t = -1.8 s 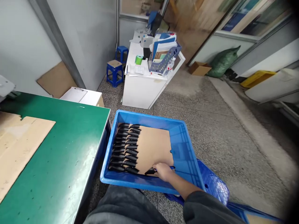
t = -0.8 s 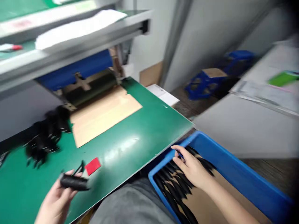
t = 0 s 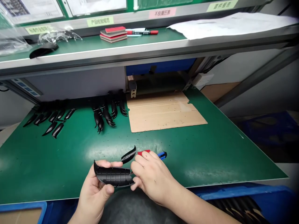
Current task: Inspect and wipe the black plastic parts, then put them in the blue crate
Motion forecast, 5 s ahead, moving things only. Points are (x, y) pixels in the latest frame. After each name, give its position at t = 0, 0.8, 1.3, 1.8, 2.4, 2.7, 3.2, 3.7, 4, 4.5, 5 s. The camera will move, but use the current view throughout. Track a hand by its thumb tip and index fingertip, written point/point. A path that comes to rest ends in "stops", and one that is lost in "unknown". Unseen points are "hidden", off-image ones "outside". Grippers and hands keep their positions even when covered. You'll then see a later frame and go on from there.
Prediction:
blue utility knife: (159, 156) hidden hidden (147, 162) (143, 158) (145, 155) (156, 153) (158, 156) (155, 152) (156, 151) hidden
curved black plastic part: (114, 176) (108, 157) (112, 157) (115, 159) (114, 169) (112, 157) (111, 160) (110, 164) (104, 166) (103, 168) (113, 176)
curved black plastic part: (129, 156) (129, 156) (129, 156) (129, 156) (129, 156) (129, 156) (133, 153) (119, 152) (116, 158) (117, 163) (117, 161)
left hand: (111, 184)/(106, 166) (105, 161)/(101, 151) (105, 159)/(108, 150) (110, 162)/(111, 151) (111, 175)/(113, 167) (106, 157)/(110, 152) (133, 162)/(133, 155) (114, 153)/(115, 143) (108, 159)/(111, 150) (110, 165)/(110, 154) (110, 163)/(110, 154)
right hand: (128, 180)/(139, 175) (124, 160)/(124, 160) (127, 163)/(128, 175) (147, 158)/(142, 165) (132, 157)/(137, 164) (137, 154)/(138, 151) (149, 152)/(150, 148) (132, 170)/(132, 155) (127, 168)/(130, 158) (125, 163)/(135, 165) (132, 169)/(129, 159)

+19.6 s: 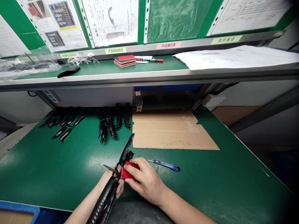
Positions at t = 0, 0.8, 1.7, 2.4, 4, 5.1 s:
red sanding pad: (129, 171) (134, 167) (141, 160) (136, 176) (126, 171) hidden
black plastic sprue: (113, 170) (112, 173) (112, 177) (105, 174) (109, 152) (98, 181)
curved black plastic part: (127, 149) (127, 151) (128, 155) (120, 150) (104, 139) (113, 171)
curved black plastic part: (129, 157) (128, 162) (130, 165) (123, 159) (121, 156) hidden
curved black plastic part: (101, 202) (99, 206) (101, 210) (98, 207) (117, 173) (87, 204)
curved black plastic part: (109, 202) (107, 206) (109, 209) (105, 208) hidden hidden
left hand: (123, 164)/(117, 184) (123, 166)/(114, 188) (124, 173)/(134, 173) (118, 166)/(128, 163) unknown
right hand: (130, 172)/(127, 163) (133, 173)/(128, 163) (141, 159)/(136, 156) (134, 175)/(126, 175) (121, 161)/(122, 153) (125, 171)/(122, 172)

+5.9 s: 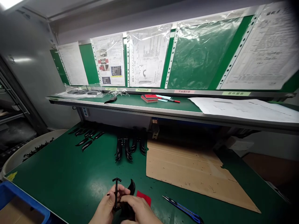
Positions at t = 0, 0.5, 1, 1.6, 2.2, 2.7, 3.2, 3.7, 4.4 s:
blue utility knife: (183, 210) (183, 210) (183, 210) (170, 200) (178, 205) (180, 212) (158, 215) (175, 211) (172, 208)
black plastic sprue: (116, 192) (48, 149) hidden hidden hidden hidden hidden hidden hidden
curved black plastic part: hidden hidden hidden (139, 213) outside outside outside outside hidden
curved black plastic part: hidden hidden hidden hidden hidden hidden hidden (134, 213) (139, 218)
left hand: (115, 186)/(123, 188) (76, 154)/(79, 153) (129, 189)/(134, 197) (140, 196)/(146, 195) (150, 218)/outside outside (146, 214)/(146, 221) (141, 206)/(144, 214) (145, 208)/(148, 215)

